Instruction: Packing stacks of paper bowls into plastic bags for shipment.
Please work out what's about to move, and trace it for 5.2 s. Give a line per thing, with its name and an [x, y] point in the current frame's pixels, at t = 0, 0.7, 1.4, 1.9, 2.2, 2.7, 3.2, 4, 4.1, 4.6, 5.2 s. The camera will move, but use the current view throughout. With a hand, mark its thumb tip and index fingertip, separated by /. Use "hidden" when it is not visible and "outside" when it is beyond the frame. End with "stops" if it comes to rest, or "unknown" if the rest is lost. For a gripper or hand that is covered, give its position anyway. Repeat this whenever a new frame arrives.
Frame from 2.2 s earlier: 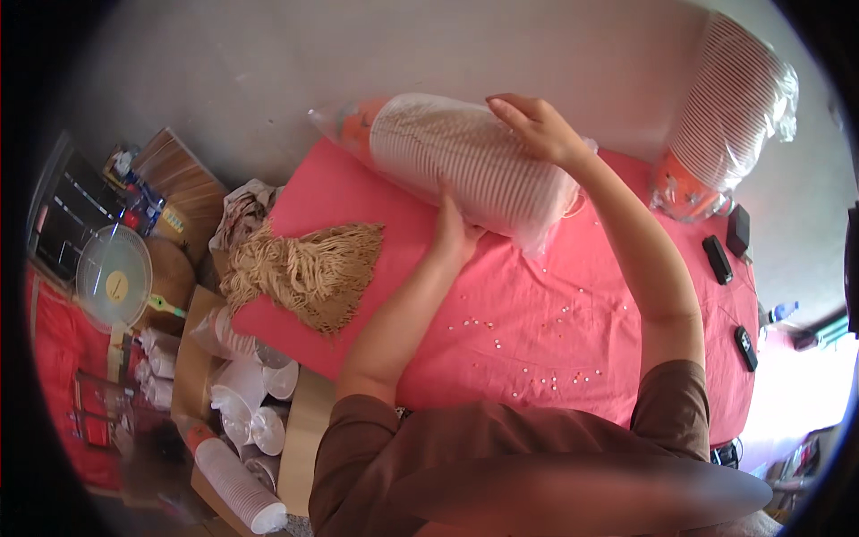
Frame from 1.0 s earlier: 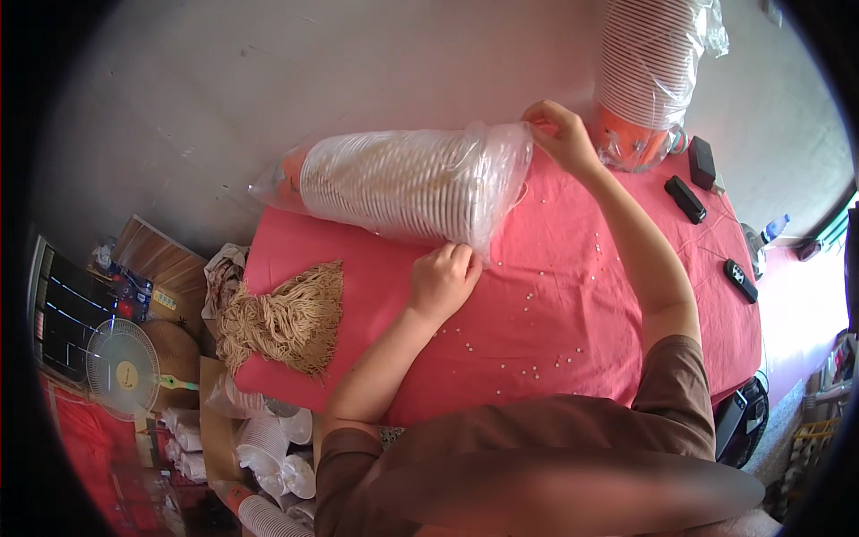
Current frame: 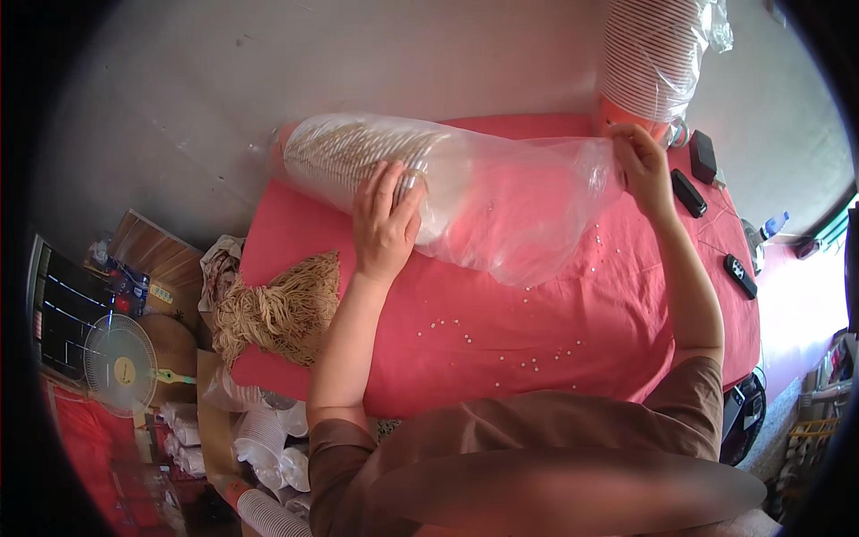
stack of paper bowls in clear plastic bag: [376, 168] [365, 178] [368, 175] [360, 178] [368, 172] [373, 165] [373, 165] [374, 166] [373, 166] [374, 168] [370, 174]
left hand: [412, 204]/[421, 185] [480, 271]/[494, 251] [504, 309]/[494, 283] [552, 354]/[563, 330] [502, 263]/[510, 178] [490, 190]/[497, 181] [486, 193]/[484, 169] [492, 198]/[500, 187] [493, 195]/[496, 188] [484, 196]/[482, 171] [477, 204]/[479, 200]
right hand: [623, 137]/[612, 134] [597, 241]/[574, 209] [622, 231]/[622, 166] [596, 310]/[588, 288] [635, 316]/[638, 308] [624, 343]/[624, 324] [496, 210]/[491, 158] [527, 201]/[522, 172] [526, 197]/[521, 163] [497, 205]/[484, 167] [497, 188]/[497, 177]

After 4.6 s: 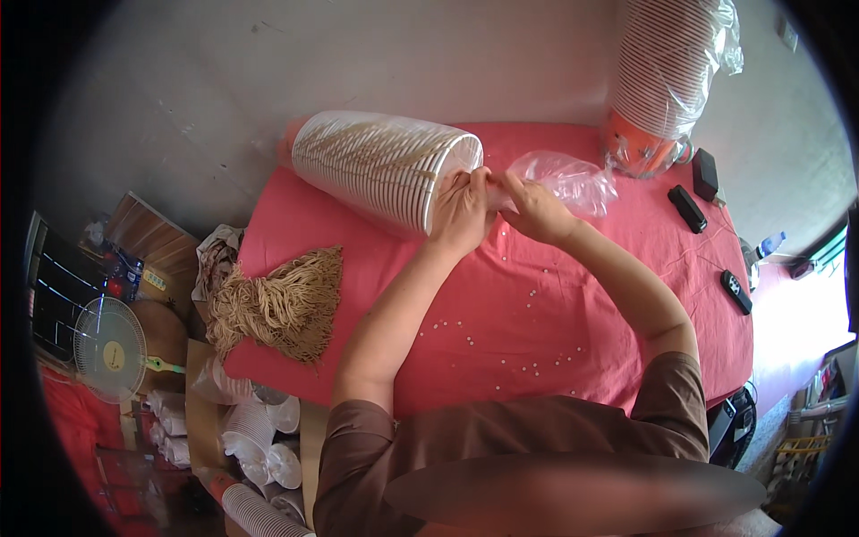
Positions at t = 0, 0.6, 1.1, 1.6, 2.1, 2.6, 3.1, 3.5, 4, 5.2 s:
stack of paper bowls in clear plastic bag: [384, 166] [379, 172] [378, 172] [378, 171] [379, 172] [379, 171] [378, 174] [378, 176] [379, 177] [353, 196]
left hand: [492, 200]/[492, 176] [484, 208]/[487, 205] [486, 207]/[483, 203] [481, 207]/[475, 210] [481, 207]/[479, 205] [488, 217]/[485, 209] [486, 209]/[479, 207] [484, 239]/[488, 251] [482, 215]/[491, 217] [418, 258]/[419, 260]
right hand: [503, 210]/[493, 172] [505, 194]/[505, 183] [540, 192]/[535, 181] [615, 188]/[611, 173] [499, 210]/[490, 187] [498, 199]/[497, 207] [503, 226]/[499, 206] [500, 217]/[495, 231] [496, 230]/[498, 244] [473, 271]/[465, 257]

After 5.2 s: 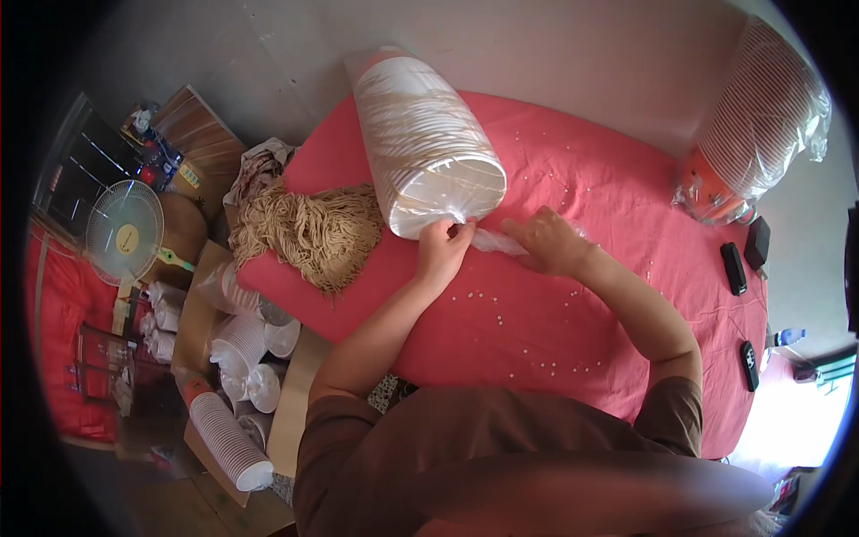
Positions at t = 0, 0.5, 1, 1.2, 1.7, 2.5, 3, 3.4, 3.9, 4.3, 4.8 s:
stack of paper bowls in clear plastic bag: [425, 142] [408, 148] [412, 149] [421, 142] [417, 151] [419, 147] [406, 153] stops
left hand: [471, 224]/[471, 226] [459, 240]/[461, 238] [466, 240]/[471, 232] [464, 242]/[465, 231] [480, 248]/[490, 238] [475, 252]/[488, 229] [462, 230]/[477, 227] [458, 236]/[467, 233] [458, 243]/[454, 234] [448, 241]/[442, 233] [459, 245]/[454, 239]
right hand: [521, 254]/[517, 238] [510, 231]/[503, 227] [504, 212]/[509, 217] [498, 210]/[503, 220] [502, 196]/[504, 210] [484, 256]/[489, 229] [478, 260]/[471, 241] [470, 234]/[474, 223] [471, 239]/[473, 229] [462, 240]/[467, 238] [467, 236]/[461, 230]

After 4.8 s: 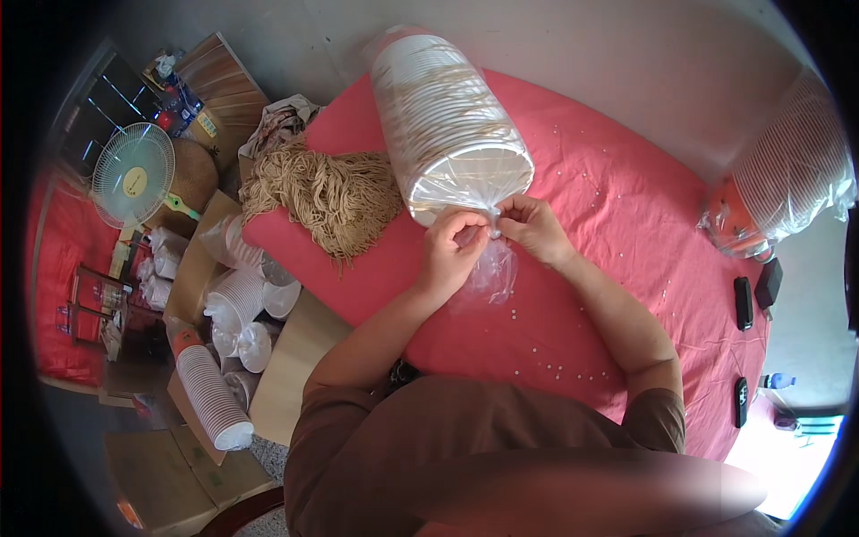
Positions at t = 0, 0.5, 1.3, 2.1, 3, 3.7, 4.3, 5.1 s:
left hand: [487, 230]/[483, 222] [485, 227]/[483, 218] [480, 223]/[486, 214] [480, 219]/[481, 204] [471, 217]/[473, 208] [484, 215]/[485, 208] [476, 216]/[482, 207] [472, 211]/[478, 203]
right hand: [496, 222]/[490, 214] [491, 218]/[489, 213] [488, 216]/[490, 211] [485, 211]/[486, 204] [479, 220]/[472, 210] [487, 223]/[491, 217] [496, 224]/[494, 213] [496, 218]/[496, 204]

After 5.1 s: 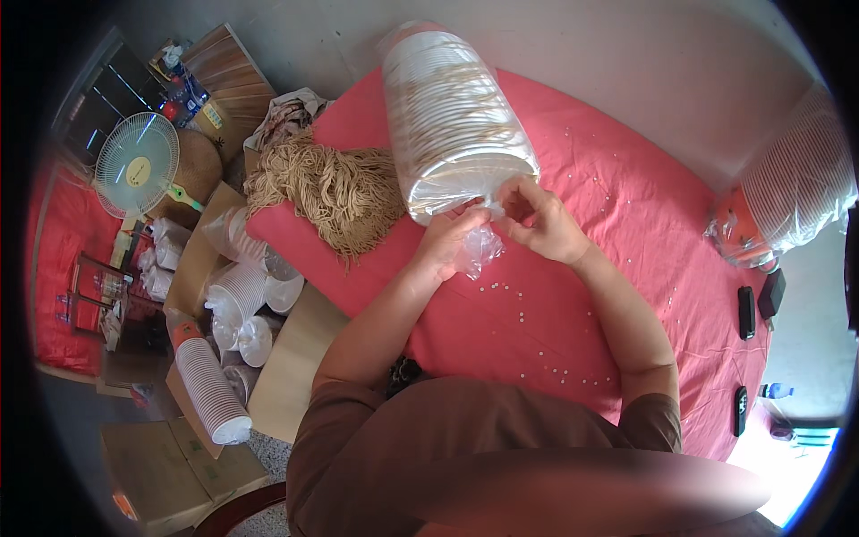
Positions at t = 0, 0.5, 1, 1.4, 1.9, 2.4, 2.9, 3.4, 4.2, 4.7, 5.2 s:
stack of paper bowls in clear plastic bag: [456, 122] [455, 122] [457, 123] [455, 122] [451, 123] [454, 125] [456, 125] [453, 125] [456, 121] [510, 136] [543, 136]
left hand: [482, 212]/[488, 204] [491, 231]/[486, 213] [508, 219]/[503, 217] [493, 207]/[491, 209] [463, 196]/[473, 195] [484, 245]/[489, 230] [478, 210]/[485, 199] [477, 212]/[482, 200] [424, 186]/[400, 140] [483, 205]/[489, 178] [401, 67]/[394, 69]
right hand: [507, 220]/[507, 205] [503, 221]/[499, 211] [502, 227]/[506, 215] [499, 228]/[506, 219] [505, 228]/[513, 222] [498, 227]/[506, 221] [495, 241]/[497, 234] [497, 241]/[500, 233] [519, 187]/[527, 143] [612, 186]/[606, 171] [677, 196]/[672, 181]

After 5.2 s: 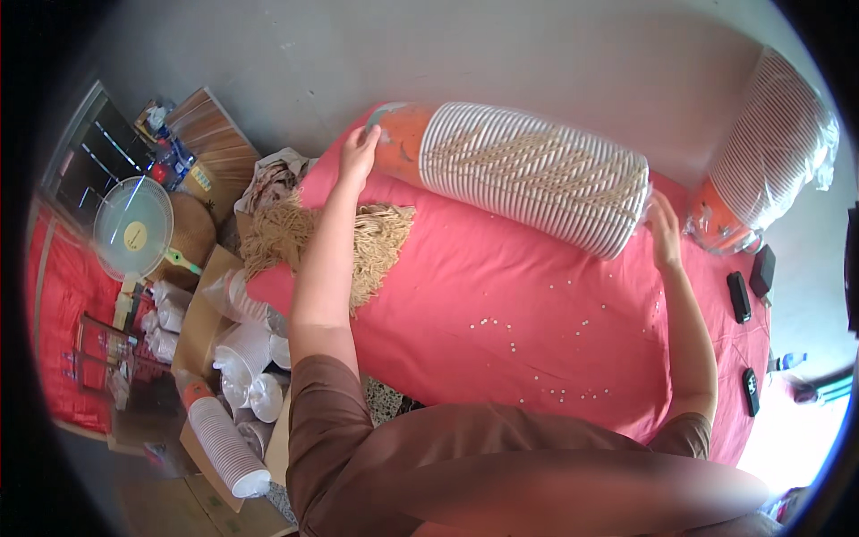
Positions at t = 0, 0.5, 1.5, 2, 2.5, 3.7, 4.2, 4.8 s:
stack of paper bowls in clear plastic bag: [513, 172] [512, 171] [514, 171] [494, 181] [335, 253] [344, 427] [343, 435] [361, 425]
left hand: [374, 124]/[368, 126] [370, 130]/[371, 136] [378, 122]/[382, 137] [316, 137]/[328, 137] [138, 303]/[155, 274] [286, 363]/[291, 346] [312, 344]/[318, 332] [247, 381]/[245, 374]
right hand: [650, 203]/[644, 189] [652, 210]/[648, 203] [631, 201]/[624, 190] [668, 203]/[655, 186] [481, 341]/[468, 320] [372, 403]/[330, 352] [389, 407]/[350, 358] [406, 397]/[372, 368]

